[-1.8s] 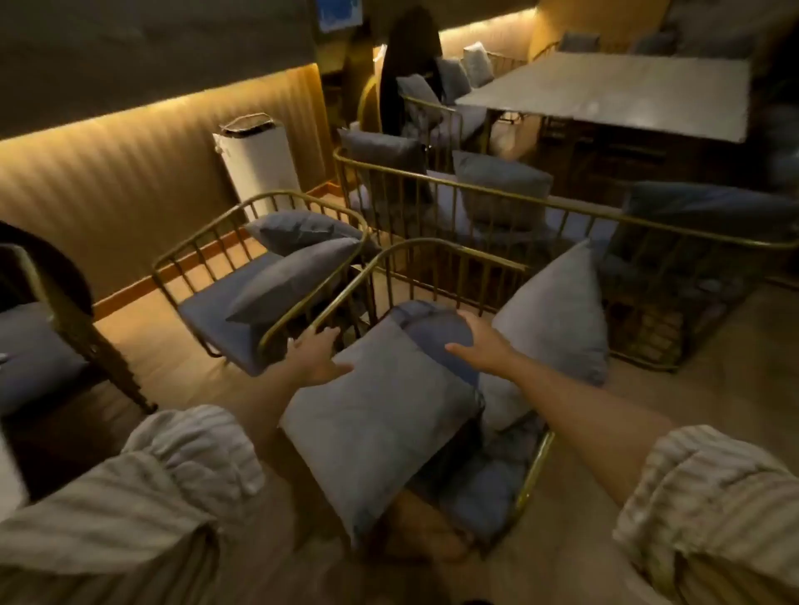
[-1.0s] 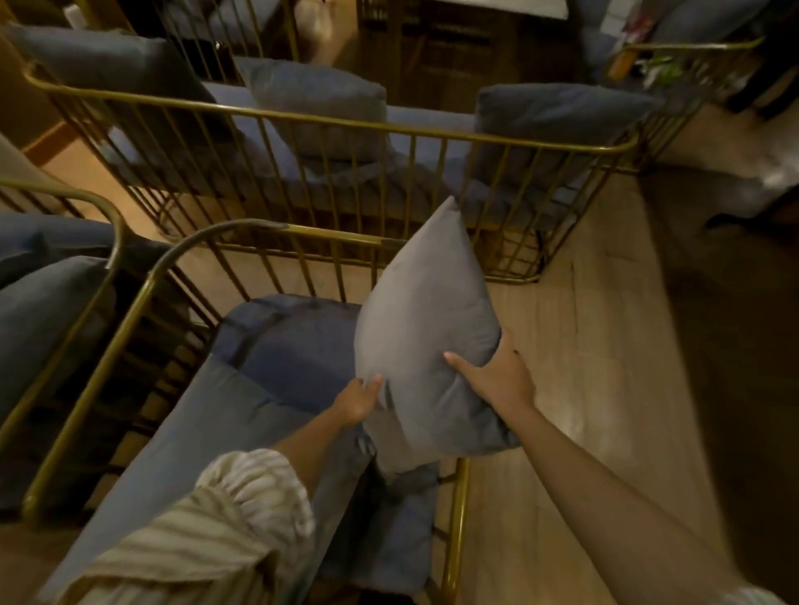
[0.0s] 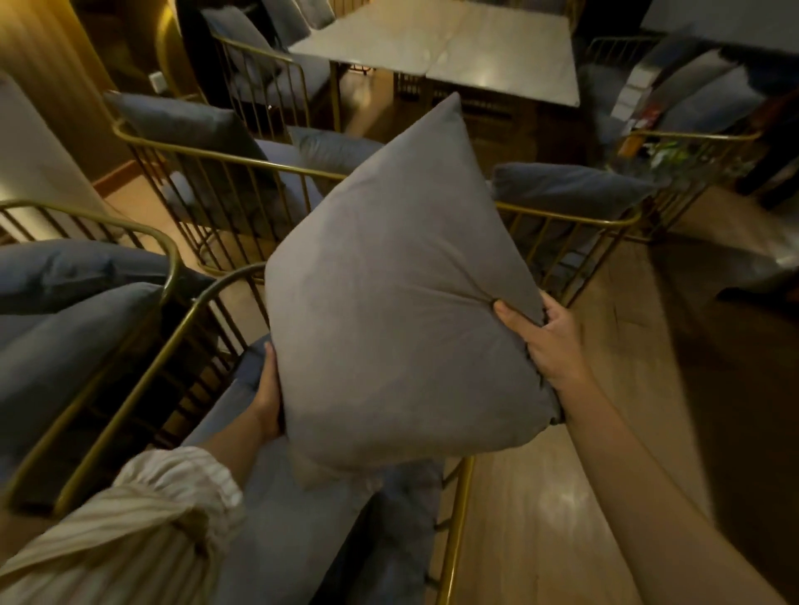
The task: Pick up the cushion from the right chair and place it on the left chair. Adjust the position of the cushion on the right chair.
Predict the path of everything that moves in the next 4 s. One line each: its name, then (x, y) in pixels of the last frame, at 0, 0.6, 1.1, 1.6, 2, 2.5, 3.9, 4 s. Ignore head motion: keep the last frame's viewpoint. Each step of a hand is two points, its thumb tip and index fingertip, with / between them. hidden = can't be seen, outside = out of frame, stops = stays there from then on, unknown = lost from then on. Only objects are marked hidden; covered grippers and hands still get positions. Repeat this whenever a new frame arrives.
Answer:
gray square cushion: (406, 312) (131, 336) outside outside outside (117, 290) stops
gray square cushion: (287, 530) (287, 530) (287, 530) (287, 530) (287, 530) (287, 530) (283, 533) (302, 513)
left hand: (273, 337)/(312, 359) outside/(25, 372) outside outside outside outside (191, 452)/(166, 466) (197, 454)/(172, 479)
right hand: (496, 305)/(506, 284) (255, 322)/(291, 316) (5, 249)/(88, 270) (44, 253)/(90, 282) (63, 286)/(100, 293) (124, 369)/(156, 361) (316, 505)/(331, 510) (323, 466)/(344, 470)

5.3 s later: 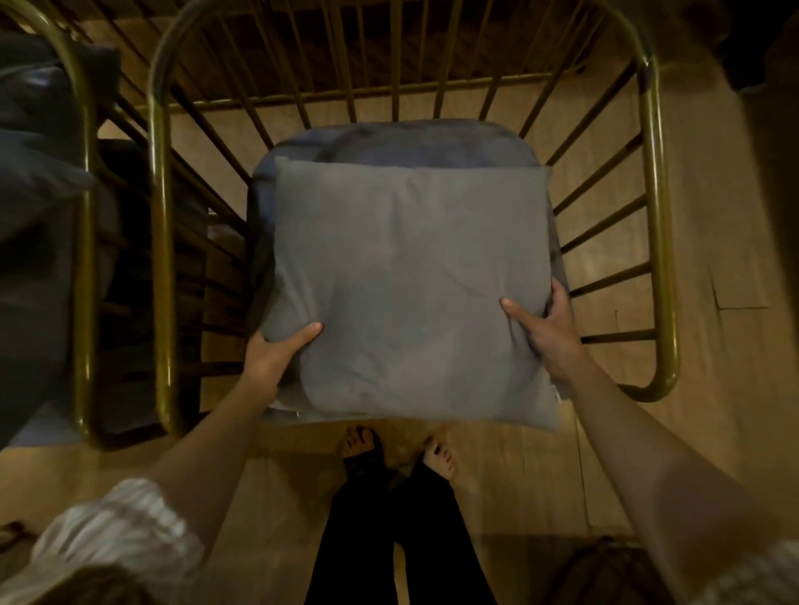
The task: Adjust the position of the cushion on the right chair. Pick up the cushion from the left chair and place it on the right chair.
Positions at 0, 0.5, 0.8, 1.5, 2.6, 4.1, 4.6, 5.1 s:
gray square cushion: (27, 181) (27, 181) (27, 181) (27, 181) outside outside (382, 28) (386, 61)
left hand: (320, 324)/(283, 320) (328, 345)/(289, 337) (320, 345)/(266, 348) (103, 347)/(38, 339) outside outside outside outside/(221, 25)
right hand: (500, 299)/(540, 276) (502, 315)/(515, 324) (519, 338)/(534, 332) (450, 266)/(430, 226) outside/(14, 128) outside outside outside/(508, 45)

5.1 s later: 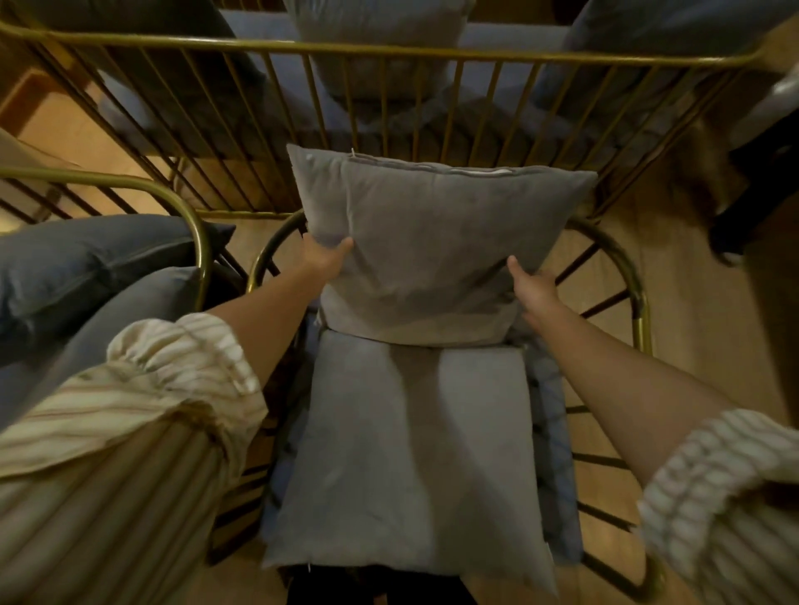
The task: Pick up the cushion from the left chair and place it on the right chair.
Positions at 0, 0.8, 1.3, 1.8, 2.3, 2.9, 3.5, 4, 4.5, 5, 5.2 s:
gray square cushion with tag: (81, 274) (81, 274) (81, 274) (79, 288) (118, 299) (61, 289) outside (103, 341) (342, 416) (420, 411) (419, 414)
left hand: (350, 232)/(314, 237) outside outside outside outside outside outside outside (113, 388)/(159, 338) (338, 426)/(299, 369) (346, 439)/(300, 366)
right hand: (508, 251)/(528, 270) (125, 402)/(147, 388) outside outside/(88, 275) (31, 260)/(127, 276) outside/(6, 271) outside outside (266, 604)/(403, 569) (444, 484)/(539, 463) (452, 483)/(534, 485)

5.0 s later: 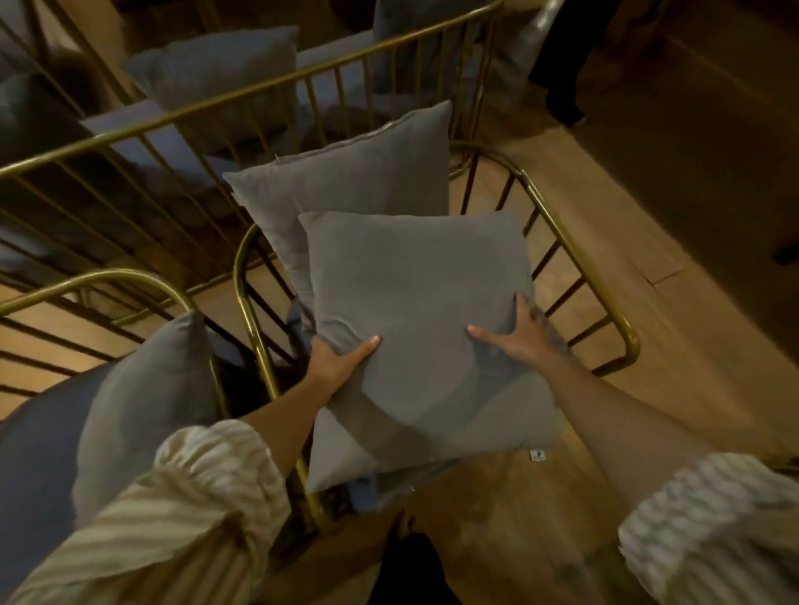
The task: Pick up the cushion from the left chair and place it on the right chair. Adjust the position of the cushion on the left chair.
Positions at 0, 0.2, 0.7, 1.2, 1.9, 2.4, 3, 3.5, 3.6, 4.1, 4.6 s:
gray square cushion with tag: (424, 339) (425, 343) (451, 313) stops
gray square cushion with tag: (144, 405) (144, 405) (144, 405) (144, 405) (137, 462) (135, 466) (2, 577) (6, 573) (9, 575) (27, 524) (31, 518)
left hand: (377, 333)/(323, 329) (388, 336)/(323, 326) (224, 417)/(193, 383) (64, 595)/(30, 586) (73, 505)/(84, 514) (41, 480)/(104, 481) outside outside outside (56, 588)/(70, 596) outside
right hand: (467, 323)/(518, 294) (473, 332)/(524, 313) (313, 382)/(330, 323) (144, 506)/(197, 433) (126, 489)/(201, 438) (151, 484)/(203, 435) (103, 517)/(145, 477) (92, 589)/(149, 594) (71, 594)/(136, 580) (120, 491)/(175, 453) (103, 528)/(195, 472)

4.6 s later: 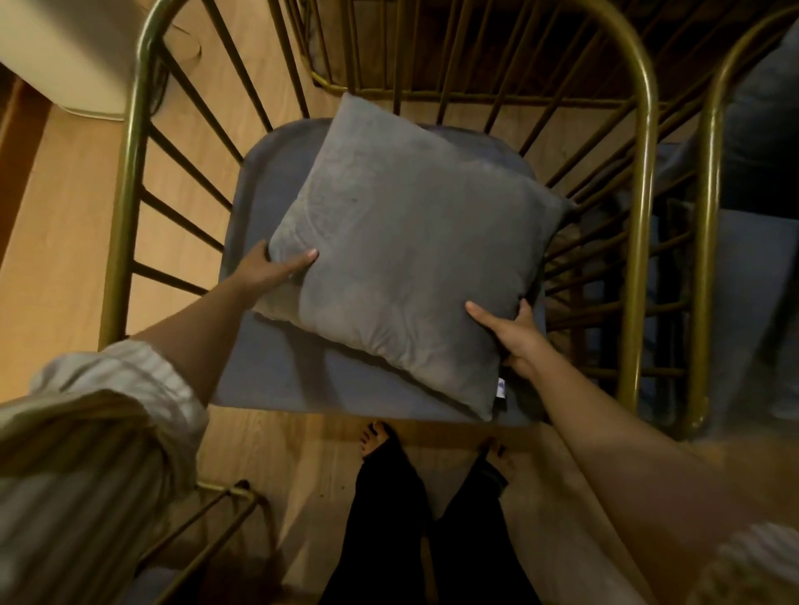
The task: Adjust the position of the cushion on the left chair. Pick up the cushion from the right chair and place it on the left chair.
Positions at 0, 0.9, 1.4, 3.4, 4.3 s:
gray square cushion with tag: (780, 355) (780, 355) (780, 355) outside outside
gray square cushion with tag: (412, 250) (382, 301) (381, 306) (372, 315) (372, 315)
left hand: (320, 251)/(272, 243) (288, 371)/(254, 354) (309, 370)/(241, 366) outside outside
right hand: (466, 302)/(515, 294) (456, 368)/(491, 330) (475, 373)/(515, 343) outside outside

